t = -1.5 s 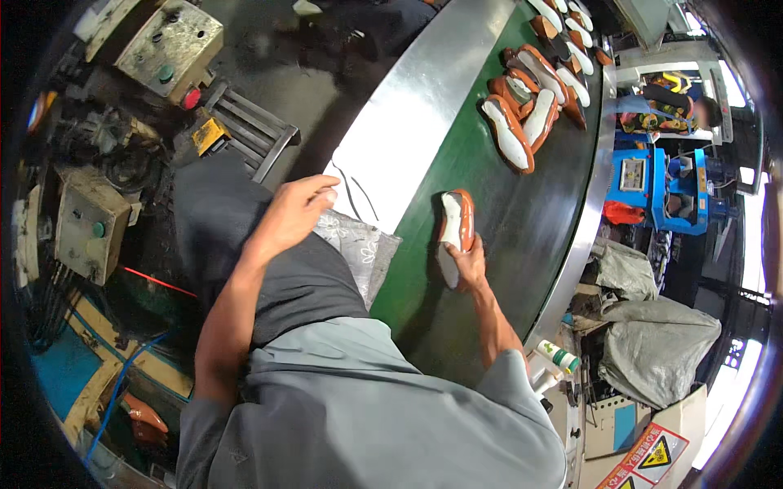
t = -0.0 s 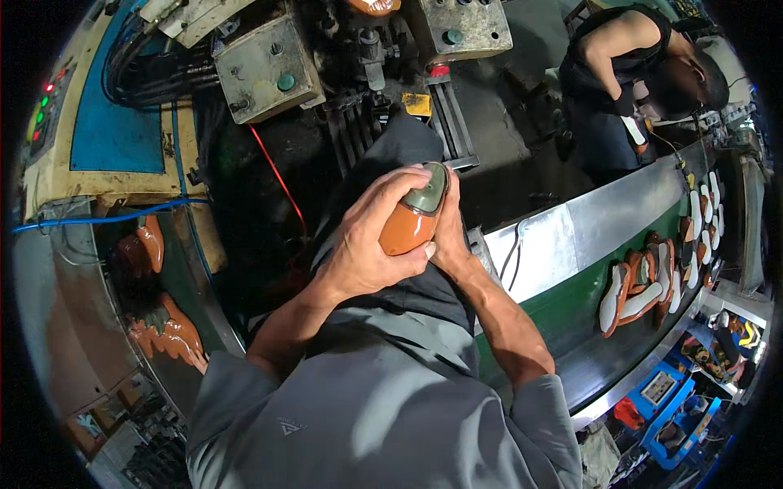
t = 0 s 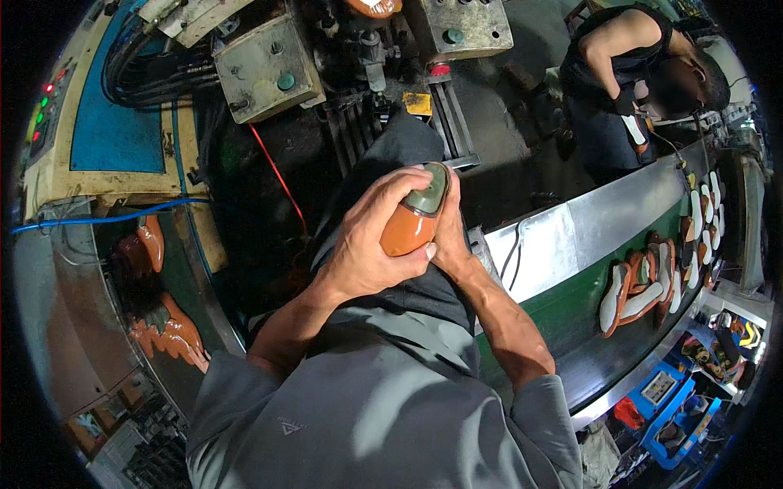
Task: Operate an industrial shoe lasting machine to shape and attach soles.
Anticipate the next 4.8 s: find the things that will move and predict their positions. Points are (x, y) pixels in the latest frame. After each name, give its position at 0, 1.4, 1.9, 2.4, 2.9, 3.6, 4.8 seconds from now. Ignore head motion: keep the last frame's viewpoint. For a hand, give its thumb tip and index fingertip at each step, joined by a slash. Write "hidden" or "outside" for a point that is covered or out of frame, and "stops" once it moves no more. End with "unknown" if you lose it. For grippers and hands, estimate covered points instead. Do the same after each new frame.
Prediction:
brown shoe with white insole: (414, 210) (424, 186) (412, 169) (467, 128) outside outside outside
brown shoe with white insole: (373, 7) (373, 7) (373, 7) (373, 7) (268, 51) (268, 217) (325, 106)
left hand: (423, 246)/(425, 179) (414, 129)/(408, 109) (384, 121)/(387, 114) outside/(318, 5) (262, 70)/(283, 50) (248, 200)/(286, 199) (303, 94)/(329, 90)
right hand: (400, 222)/(441, 167) (458, 199)/(449, 183) (432, 236)/(403, 204) (461, 198)/(455, 159) (365, 11)/outside (353, 16)/outside outside

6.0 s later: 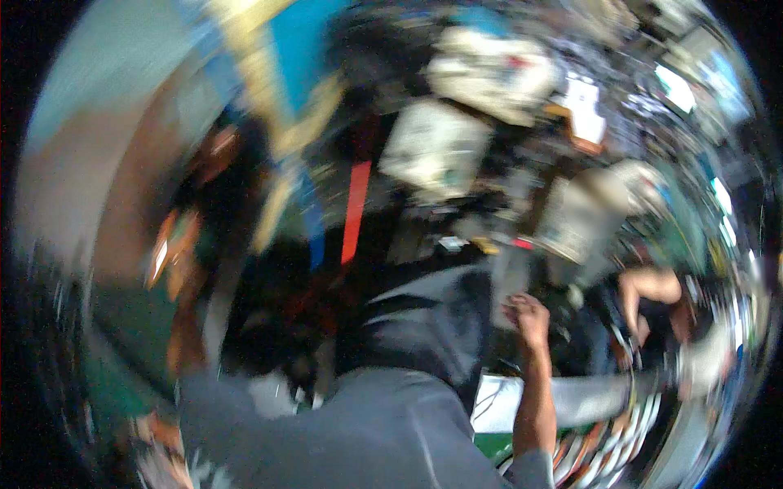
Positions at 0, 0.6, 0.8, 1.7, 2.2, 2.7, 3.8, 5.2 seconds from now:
brown shoe with white insole: (585, 116) (585, 116) (585, 116) (585, 116) (585, 116) (585, 116) (585, 116) (576, 180)
brown shoe with white insole: (174, 251) hidden hidden hidden hidden hidden (146, 288) (146, 288)
brown shoe with white insole: (552, 469) (552, 469) (552, 469) (506, 464) (574, 383) (536, 349) (534, 333) (628, 169)
left hand: (209, 292)/(206, 270) (379, 251)/(389, 248) (465, 294)/(474, 290) (532, 366)/(539, 366) (548, 329)/(564, 323) (485, 361)/(521, 306) (514, 289)/(521, 260) (567, 171)/(571, 171)
right hand: (535, 309)/(532, 303) (533, 409)/(533, 409) (558, 395)/(560, 394) (488, 455)/(482, 455) (495, 374)/(516, 358) (467, 339)/(509, 322) (474, 360)/(512, 323) (571, 226)/(583, 186)

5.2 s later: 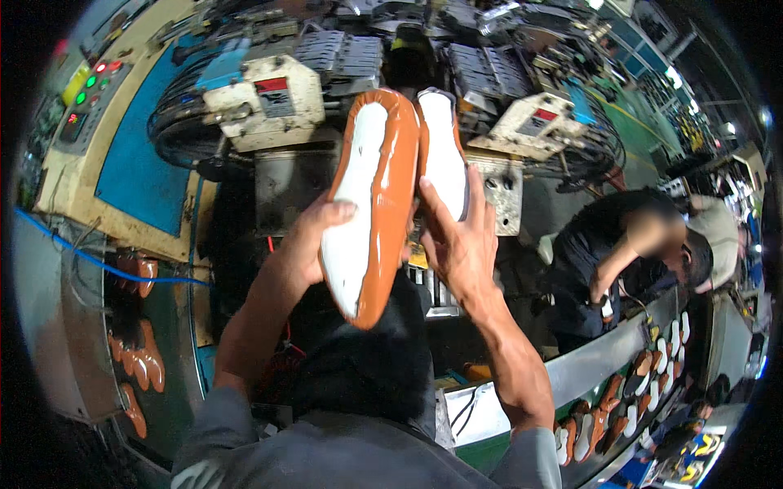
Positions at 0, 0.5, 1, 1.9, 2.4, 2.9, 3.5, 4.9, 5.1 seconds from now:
brown shoe with white insole: (371, 205) (289, 303) (303, 317) (358, 250) (349, 314) (404, 367) (397, 365) (387, 354) (387, 356)
brown shoe with white insole: (442, 153) (409, 140) (405, 133) (404, 77) (416, 232) stops
metal lasting pliers: (465, 410) (465, 410) (465, 410) (465, 410) (465, 410) (465, 410) (479, 399) (380, 363) (378, 364)
left hand: (348, 204)/(390, 179) (273, 325)/(312, 269) (271, 298)/(321, 298) (347, 253)/(343, 226) (334, 320)/(339, 280) (375, 379)/(376, 340) (360, 362)/(367, 333) (363, 367)/(355, 328) (362, 367)/(355, 329)
right hand: (431, 234)/(420, 186) (396, 207)/(389, 161) (395, 185)/(392, 146) (392, 103)/(400, 69) (347, 353)/(378, 286) (440, 387)/(453, 355) (471, 411)/(481, 409) (379, 381)/(390, 389) (372, 380)/(381, 391)

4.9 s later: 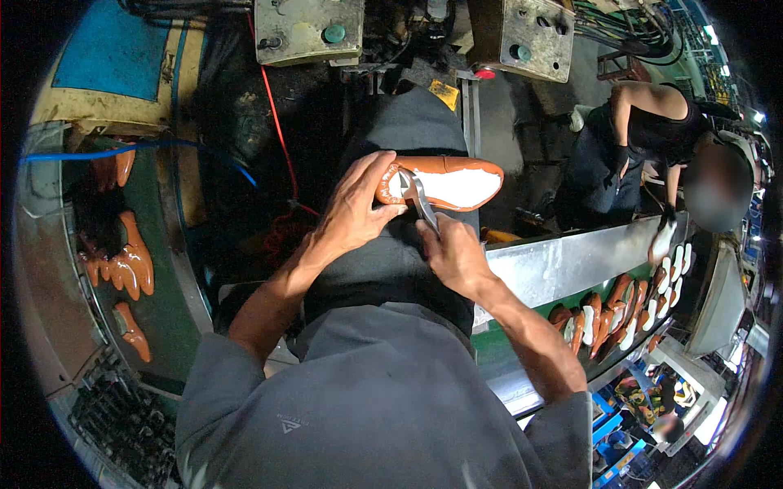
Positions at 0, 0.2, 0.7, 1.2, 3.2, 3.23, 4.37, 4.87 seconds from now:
brown shoe with white insole: (440, 183) (439, 185) (438, 185) (440, 184) (436, 181) (442, 182) (431, 179) (404, 203)
metal lasting pliers: (422, 202) (418, 204) (410, 199) (414, 196) (446, 187) (415, 188) (395, 188) (446, 222)
left hand: (397, 210)/(391, 154) (396, 209)/(390, 155) (393, 208)/(388, 153) (395, 207)/(390, 152) (390, 211)/(386, 179) (391, 208)/(388, 176) (391, 211)/(386, 153) (404, 227)/(389, 196)
right hand: (420, 227)/(431, 239) (410, 227)/(418, 243) (422, 228)/(431, 226) (434, 220)/(441, 206) (415, 210)/(421, 216) (411, 211)/(418, 219) (410, 210)/(421, 204) (431, 242)/(437, 241)

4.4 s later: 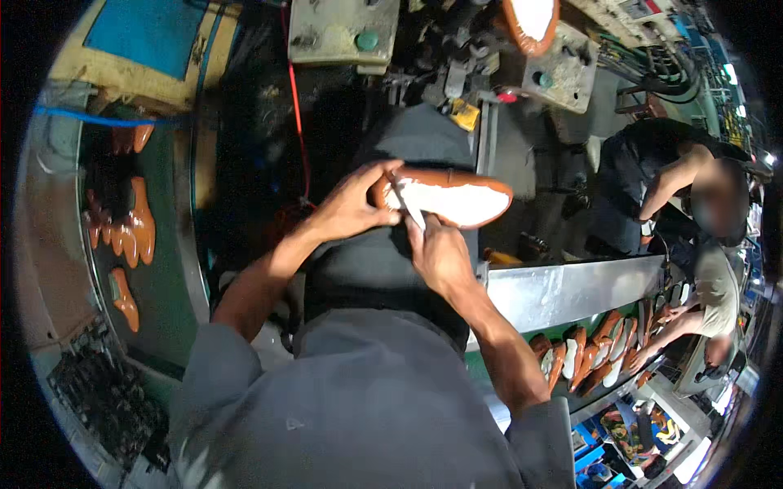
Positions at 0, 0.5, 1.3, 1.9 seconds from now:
brown shoe with white insole: (443, 198) (414, 218) (413, 233) (436, 239)
metal lasting pliers: (407, 203) (450, 241) (457, 188) (512, 267)
left hand: (400, 224)/(402, 167) (411, 241)/(400, 209) (422, 257)/(409, 206) (416, 275)/(441, 231)
right hand: (419, 225)/(431, 221) (435, 259)/(442, 258) (473, 218)/(481, 214) (497, 281)/(510, 278)

